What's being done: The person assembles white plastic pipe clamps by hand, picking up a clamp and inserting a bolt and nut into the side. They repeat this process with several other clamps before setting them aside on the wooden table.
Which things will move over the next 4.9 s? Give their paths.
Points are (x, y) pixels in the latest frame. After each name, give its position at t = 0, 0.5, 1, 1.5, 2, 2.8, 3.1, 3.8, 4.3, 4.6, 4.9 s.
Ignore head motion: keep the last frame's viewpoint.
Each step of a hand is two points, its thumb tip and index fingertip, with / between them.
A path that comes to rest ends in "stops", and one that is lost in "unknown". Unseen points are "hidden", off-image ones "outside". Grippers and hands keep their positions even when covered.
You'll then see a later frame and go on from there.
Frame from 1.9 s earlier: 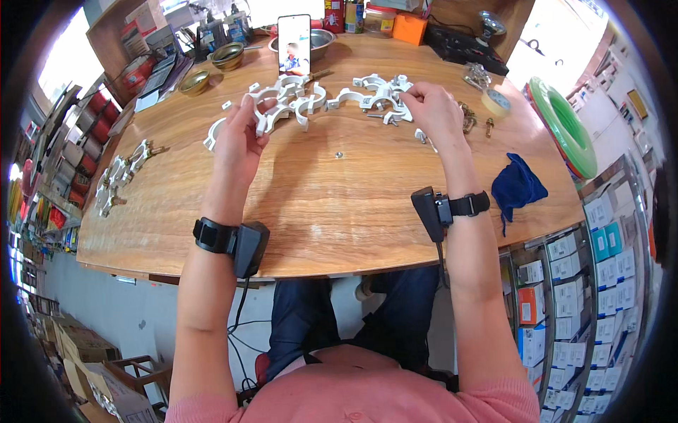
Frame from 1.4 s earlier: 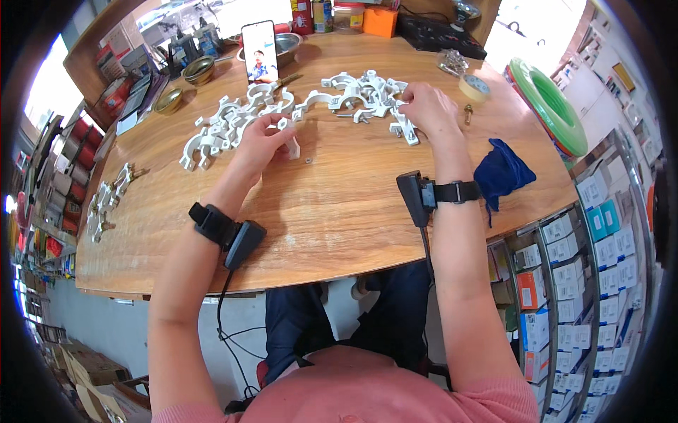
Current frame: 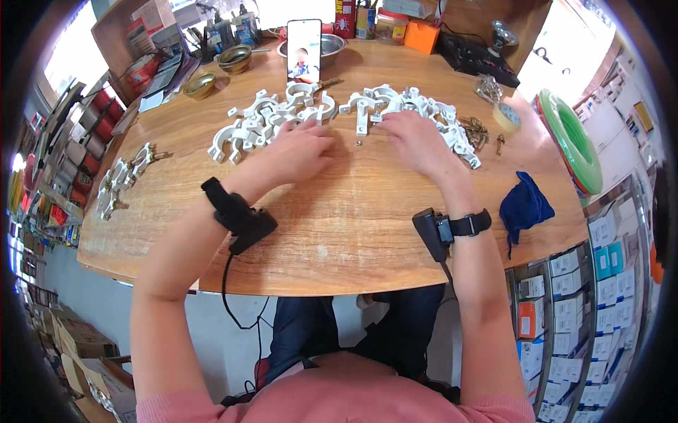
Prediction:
white plastic clamp half: hidden (446, 151) (446, 151) (438, 148) (316, 124) (335, 148) stops
left hand: (333, 168)/(331, 146) (305, 163)/(298, 147) (349, 175)/(351, 150) (344, 155)/(349, 137) (313, 132)/(321, 122) (341, 161)/(323, 114) (338, 158)/(325, 117) (339, 162)/(329, 122) (341, 160)/(331, 116) (342, 160)/(330, 120) (339, 157)/(330, 123)
right hand: (393, 140)/(383, 128) (460, 127)/(467, 130) (453, 157)/(464, 156) (433, 141)/(445, 139) (319, 158)/(321, 150) (341, 139)/(345, 136) (345, 135)/(347, 133) (354, 135)/(352, 133) (349, 136)/(349, 130) (346, 136)/(347, 131) (358, 125)/(351, 129)

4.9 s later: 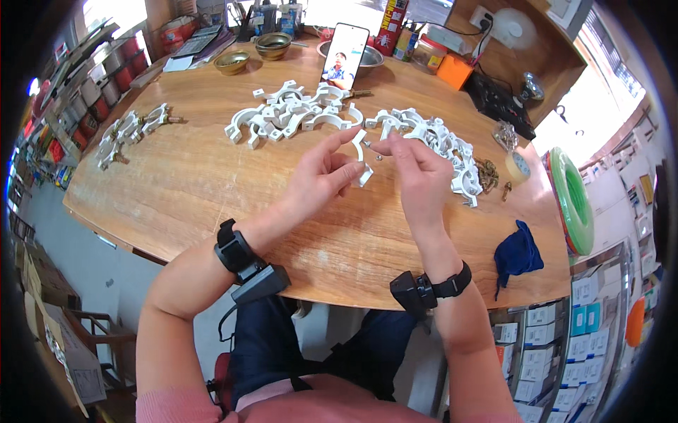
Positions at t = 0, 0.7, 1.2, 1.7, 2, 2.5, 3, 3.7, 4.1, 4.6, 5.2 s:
right hand: (391, 139)/(382, 141) (400, 135)/(389, 138) (397, 134)/(387, 136) (398, 133)/(387, 136) (375, 141)/(371, 145) (377, 140)/(372, 141) (371, 145)/(370, 142) (374, 142)/(366, 146) (374, 144)/(365, 153) (372, 144)/(360, 151) (367, 151)/(367, 150)

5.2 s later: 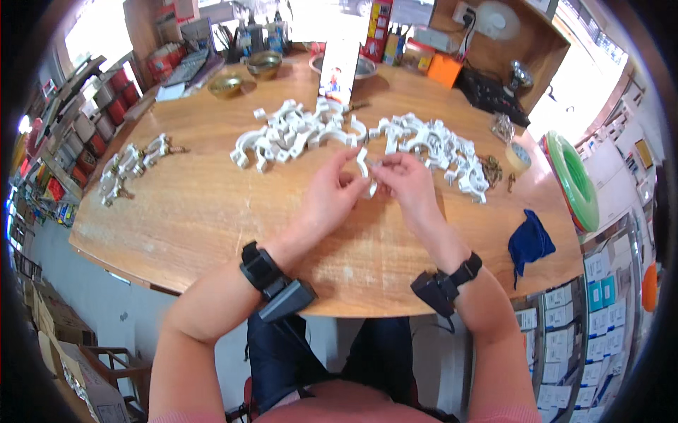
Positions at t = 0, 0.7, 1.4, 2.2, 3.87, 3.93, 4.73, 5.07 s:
white plastic clamp half: (366, 172) (351, 187) (349, 192) (334, 167) (373, 168) (372, 167) (372, 174) (370, 172)
small silver nut: (374, 165) (379, 179) hidden hidden hidden hidden hidden hidden
silver bolt: (370, 163) hidden hidden (354, 186) hidden hidden hidden hidden
small silver nut: hidden hidden (345, 216) hidden (383, 156) (384, 156) (381, 165) (380, 164)
silver bolt: hidden (343, 211) (342, 216) hidden (379, 155) (380, 155) (378, 163) (378, 162)
left hand: (366, 181)/(357, 154) (361, 160)/(372, 163) (359, 160)/(374, 162) (325, 132)/(329, 132) (371, 176)/(370, 146) (372, 176)/(370, 146) (376, 182)/(369, 155) (374, 181)/(367, 155)
right hand: (377, 165)/(376, 164) (378, 189)/(381, 183) (377, 166)/(364, 177) (360, 176)/(355, 193) (390, 160)/(386, 159) (392, 158)/(386, 159) (386, 158)/(383, 160) (393, 153)/(386, 157)

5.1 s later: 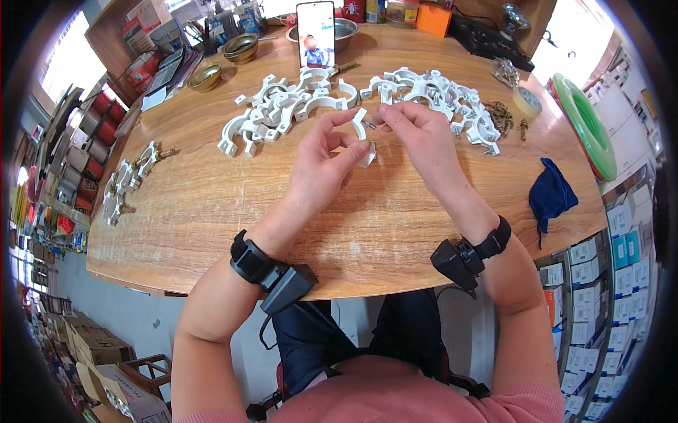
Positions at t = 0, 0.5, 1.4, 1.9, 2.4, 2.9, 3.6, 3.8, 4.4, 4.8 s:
right hand: (383, 110)/(378, 116) (389, 106)/(378, 110) (382, 115)/(372, 118) (374, 124)/(368, 128) (392, 104)/(373, 116) (377, 118)/(368, 122) (376, 117)/(366, 124) (375, 126)/(366, 133) (370, 125)/(362, 129) (377, 116)/(368, 123)

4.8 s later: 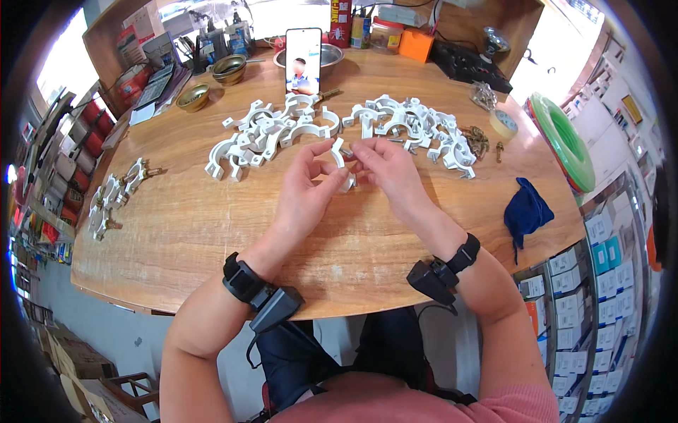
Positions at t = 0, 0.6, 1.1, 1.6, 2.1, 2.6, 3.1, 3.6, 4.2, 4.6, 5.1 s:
white plastic clamp half: (341, 164) (340, 163) (342, 167) (339, 161) (341, 163) (325, 156) (320, 188) (318, 186) (300, 175) (321, 206) (336, 201)
small silver nut: (349, 153) (345, 153) (349, 156) (348, 151) (345, 152) (372, 152) (372, 177) (372, 177) (372, 177) (372, 177) hidden
silver bolt: (345, 151) (342, 150) (345, 154) (344, 149) (342, 151) (344, 153) (346, 156) (348, 159) (377, 175) (373, 201) (373, 201)
left hand: (343, 173)/(332, 147) (342, 172)/(329, 146) (345, 176)/(333, 148) (343, 169)/(331, 143) (343, 172)/(330, 146) (327, 157)/(322, 143) (327, 159)/(339, 159) (328, 155)/(342, 149) (307, 139)/(325, 143) (333, 159)/(348, 173) (335, 154)/(350, 167)
right hand: (358, 145)/(349, 150) (354, 148)/(343, 157) (354, 150)/(344, 156) (358, 141)/(346, 153) (352, 152)/(347, 156) (376, 153)/(378, 147) (365, 149)/(372, 163) (353, 152)/(346, 165) (386, 165)/(391, 168) (368, 143)/(382, 143) (316, 124)/(328, 116)

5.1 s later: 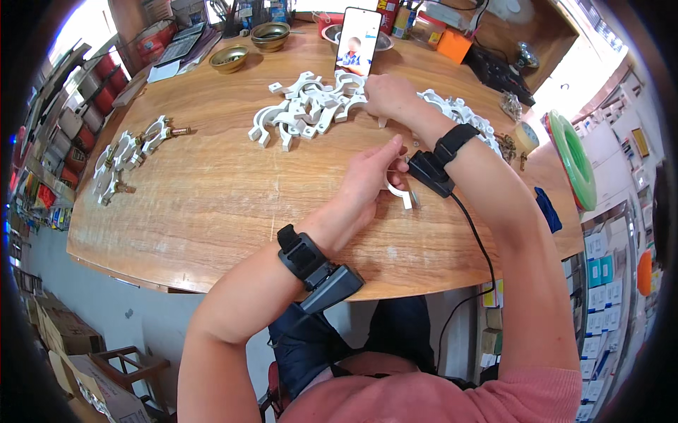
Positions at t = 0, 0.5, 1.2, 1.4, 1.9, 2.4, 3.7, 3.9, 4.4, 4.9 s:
white plastic clamp half: (391, 185) (380, 158) (393, 167) (396, 164) (399, 166) (405, 169) (383, 172) (389, 177) (401, 178) (384, 155)
white plastic clamp half with boss: (358, 100) (418, 116) (413, 136) (414, 132) (403, 139) (408, 133) (413, 156) (418, 162) (427, 158) (407, 138)
silver bolt: (414, 197) (414, 197) hidden hidden hidden hidden (443, 132) (438, 136) (433, 133) hidden
left hand: (398, 140)/(407, 155) (376, 120)/(386, 123) (394, 143)/(400, 122) (400, 143)/(403, 120) (403, 152)/(404, 127) (404, 142)/(407, 128) (387, 128)/(401, 131) (392, 136)/(405, 139) (405, 139)/(412, 126) (409, 150)/(404, 124)
right hand: (365, 106)/(377, 100) (426, 135)/(441, 135) (413, 166)/(419, 135) (413, 159)/(420, 128) (409, 165)/(413, 133) (417, 155)/(416, 127) (435, 143)/(431, 133) (430, 148)/(430, 134) (433, 140)/(434, 129) (411, 154)/(422, 136)

